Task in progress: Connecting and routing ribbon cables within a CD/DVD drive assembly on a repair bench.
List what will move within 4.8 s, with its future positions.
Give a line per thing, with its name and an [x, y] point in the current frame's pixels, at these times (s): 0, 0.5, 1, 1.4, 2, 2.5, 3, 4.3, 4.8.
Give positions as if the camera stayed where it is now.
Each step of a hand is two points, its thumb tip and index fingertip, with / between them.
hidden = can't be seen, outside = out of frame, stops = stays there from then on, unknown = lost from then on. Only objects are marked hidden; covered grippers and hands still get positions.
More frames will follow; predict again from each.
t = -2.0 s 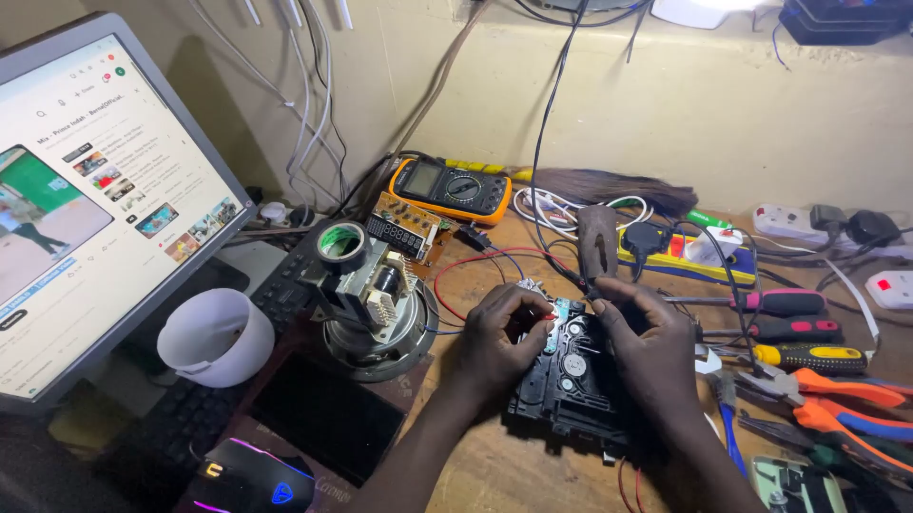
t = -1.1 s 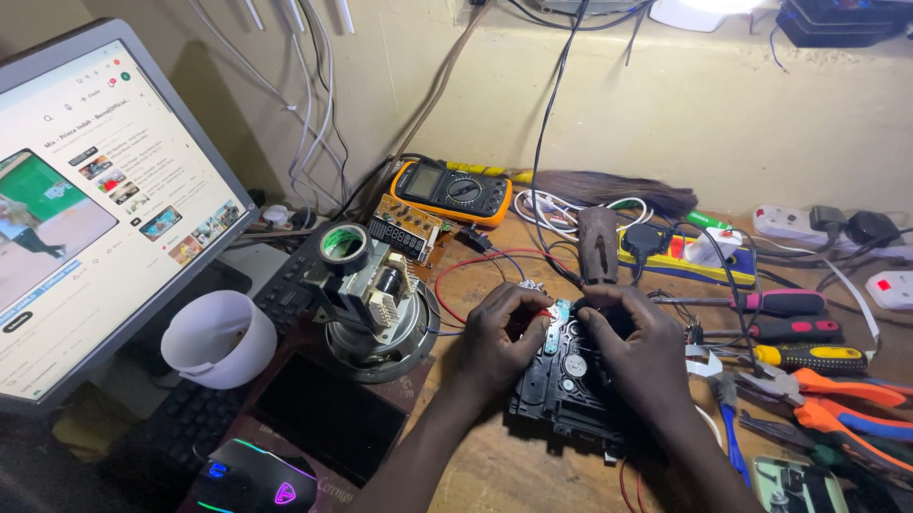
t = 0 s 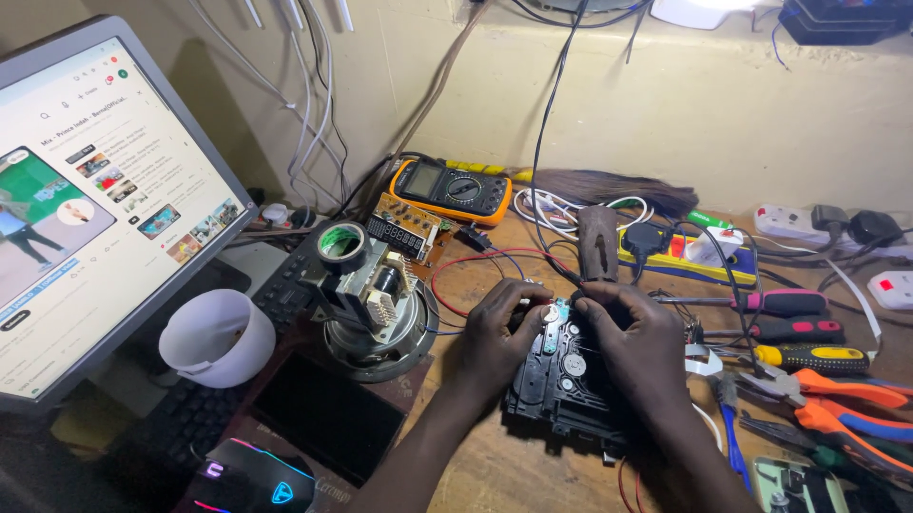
red test lead: [549, 301] [551, 301] hidden hidden hidden hidden [552, 296] [563, 288] [562, 288]
left hand: [544, 305]/[550, 293] [545, 308]/[551, 296] [553, 303]/[562, 290] [550, 299]/[564, 288] [551, 298]/[563, 287] [551, 298]/[562, 290] [550, 295]/[560, 284] [559, 287]/[564, 263] [562, 285]/[561, 262]
right hand: [583, 299]/[587, 280] [582, 300]/[583, 283] [583, 302]/[582, 285] [583, 299]/[584, 286] [584, 300]/[583, 286] [584, 302]/[583, 286] [584, 298]/[585, 281] [584, 302]/[612, 287] [587, 302]/[614, 285]

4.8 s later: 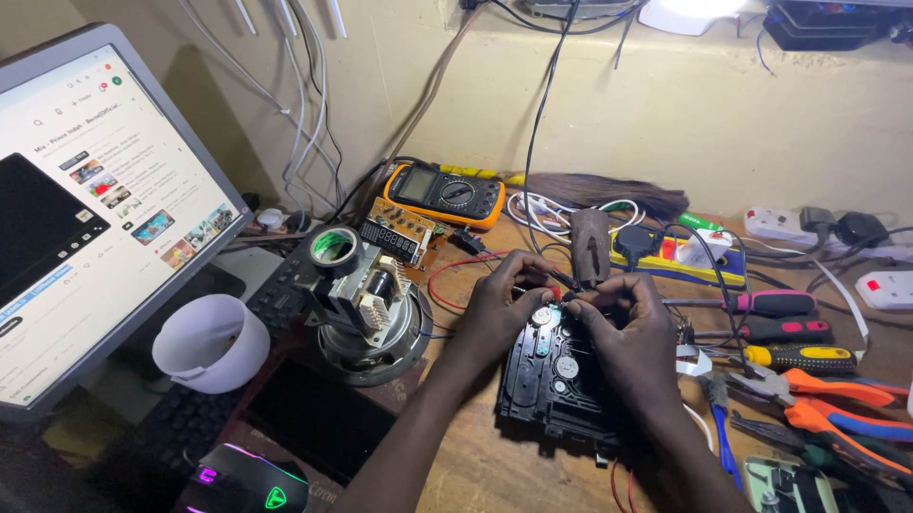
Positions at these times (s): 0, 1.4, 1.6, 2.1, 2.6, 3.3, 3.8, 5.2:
black CD/DVD drive mechanism: [564, 380] [564, 380] [564, 380] [564, 380] [564, 380] [564, 380] [564, 380] [612, 398]
left hand: [553, 290]/[552, 267] [548, 292]/[545, 275] [548, 292]/[543, 276] [548, 294]/[543, 278] [547, 291]/[539, 268] [544, 294]/[537, 271] [545, 296]/[537, 274] [583, 400]/[531, 316]
right hand: [578, 306]/[605, 289] [568, 310]/[598, 292] [567, 309]/[597, 293] [570, 311]/[602, 290] [573, 305]/[607, 286] [574, 311]/[602, 289] [574, 309]/[601, 288] [695, 400]/[698, 419]

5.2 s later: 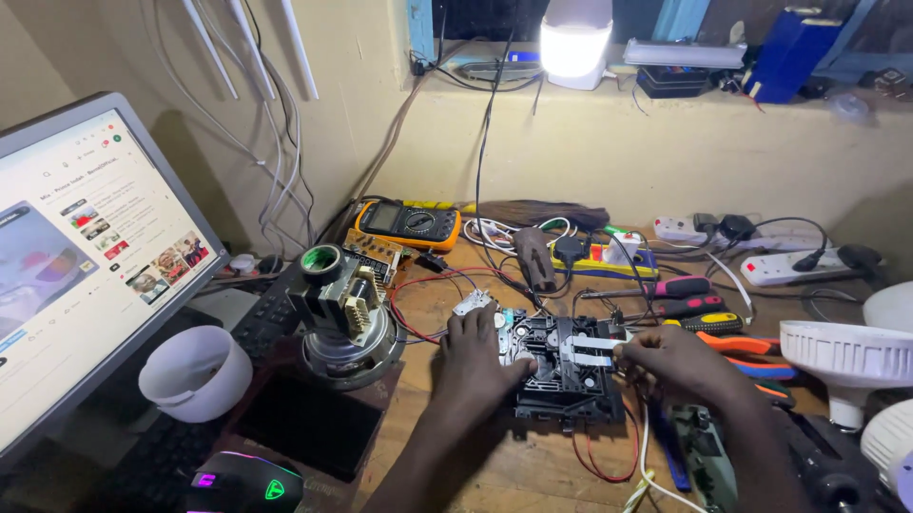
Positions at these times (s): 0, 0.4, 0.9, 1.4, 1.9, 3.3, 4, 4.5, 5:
black CD/DVD drive mechanism: [558, 365] [551, 366] [552, 353] [551, 337] [541, 304] [508, 315] [520, 332] [517, 333] [508, 342]
white ribbon cable with black plastic guide: [593, 349] [592, 357] [599, 348] [594, 314] [598, 336] [562, 323] [562, 311] [563, 318] [548, 327]
left hand: [534, 367]/[487, 307] [533, 365]/[494, 292] [503, 337]/[483, 299] [515, 333]/[492, 311] [445, 298]/[481, 310] [520, 331]/[414, 284] [525, 344]/[426, 291] [515, 354]/[422, 285] [504, 361]/[411, 298]
right hand: [622, 360]/[627, 376] [586, 343]/[619, 314] [617, 331]/[616, 323] [612, 321]/[597, 331] [585, 348]/[613, 310] [597, 313]/[567, 358] [562, 333]/[573, 330] [557, 339]/[572, 327] [529, 354]/[549, 331]

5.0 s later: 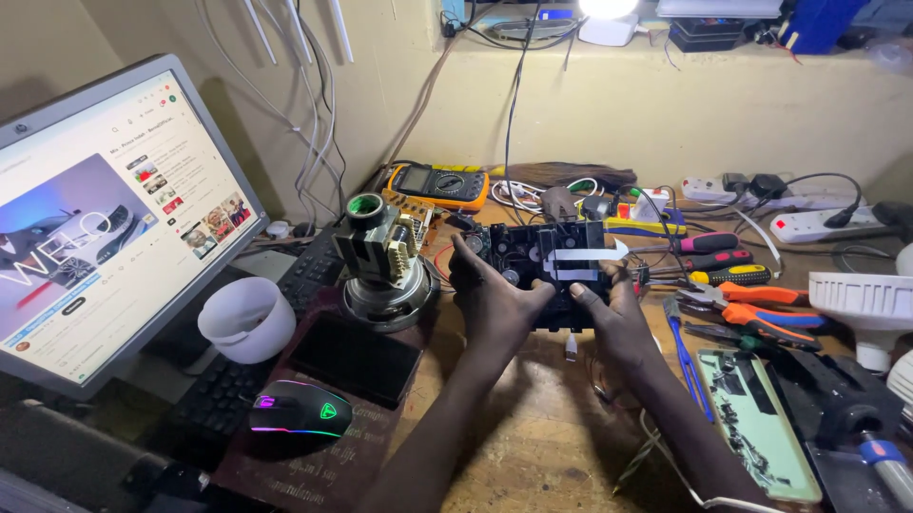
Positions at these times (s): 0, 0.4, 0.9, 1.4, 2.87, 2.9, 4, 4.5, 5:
black CD/DVD drive mechanism: [542, 274] [546, 272] [548, 275] [549, 274] [558, 271] stops
white ribbon cable with black plastic guide: [581, 259] [583, 260] [584, 261] [583, 257] [607, 241] [607, 241] [611, 241] [616, 244] [609, 240]
left hand: [539, 290]/[451, 234] [538, 289]/[459, 229] [540, 288]/[463, 225] [525, 286]/[464, 224] [557, 270]/[512, 243] [557, 270]/[513, 243] [552, 270]/[509, 237] [551, 269]/[511, 244] [545, 271]/[510, 250]
right hand: [562, 285]/[580, 267] [562, 289]/[581, 267] [560, 294]/[583, 273] [574, 283]/[590, 260] [608, 269]/[614, 248] [608, 269]/[613, 249] [613, 264]/[615, 256] [626, 257]/[621, 253] [617, 263]/[614, 249]

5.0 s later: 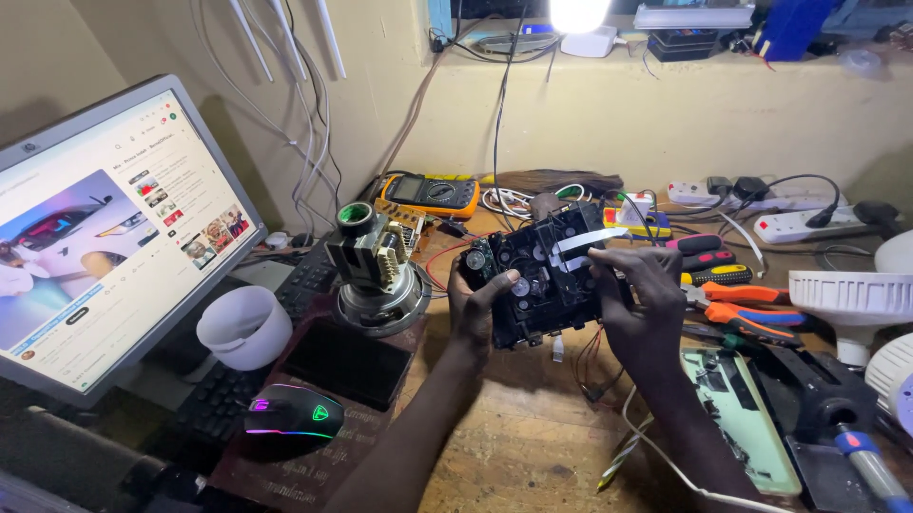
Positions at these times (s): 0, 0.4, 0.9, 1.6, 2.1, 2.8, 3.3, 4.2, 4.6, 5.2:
black CD/DVD drive mechanism: [539, 278] [543, 278] [548, 280] [553, 284] [553, 286] [554, 287] [526, 270] [560, 321] [558, 314] [558, 282]
white ribbon cable with black plastic guide: [585, 242] [590, 252] [592, 257] [601, 261] [601, 261] [603, 256] [612, 251] [627, 262] [613, 274] [624, 238]
left hand: [527, 273]/[494, 254] [531, 276]/[491, 255] [535, 280]/[496, 254] [545, 282]/[508, 259] [543, 283]/[507, 262] [545, 286]/[510, 265] [501, 278]/[468, 263] [542, 311]/[501, 286] [544, 303]/[501, 282] [532, 285]/[509, 271]
right hand: [593, 264]/[589, 250] [611, 270]/[611, 264] [571, 281]/[585, 266] [572, 286]/[595, 278] [576, 288]/[596, 281] [570, 282]/[592, 283] [613, 262]/[615, 288] [631, 270]/[617, 267] [590, 289]/[595, 290] [608, 264]/[623, 253]

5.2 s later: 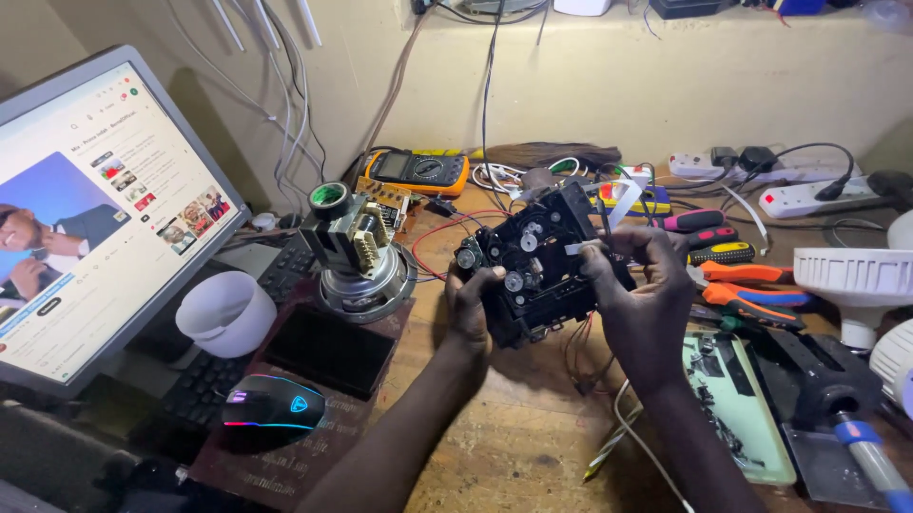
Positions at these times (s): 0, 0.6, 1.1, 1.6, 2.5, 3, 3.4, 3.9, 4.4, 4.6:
white ribbon cable with black plastic guide: [611, 219] [658, 229] [656, 223] [594, 230] [575, 231] [593, 229] [598, 232] [593, 230] [584, 227] [586, 227]
left hand: [511, 270]/[489, 256] [506, 280]/[497, 258] [505, 272]/[489, 246] [521, 266]/[488, 246] [512, 267]/[489, 242] [515, 271]/[484, 244] [519, 284]/[484, 256] [519, 261]/[492, 237] [519, 252]/[511, 243] [535, 271]/[508, 251]
right hand: [593, 248]/[609, 236] [609, 242]/[623, 237] [610, 243]/[630, 240] [575, 258]/[588, 252] [563, 267]/[574, 251] [576, 258]/[591, 243] [580, 260]/[591, 246] [577, 260]/[590, 247] [578, 272]/[581, 247] [581, 268]/[583, 243]

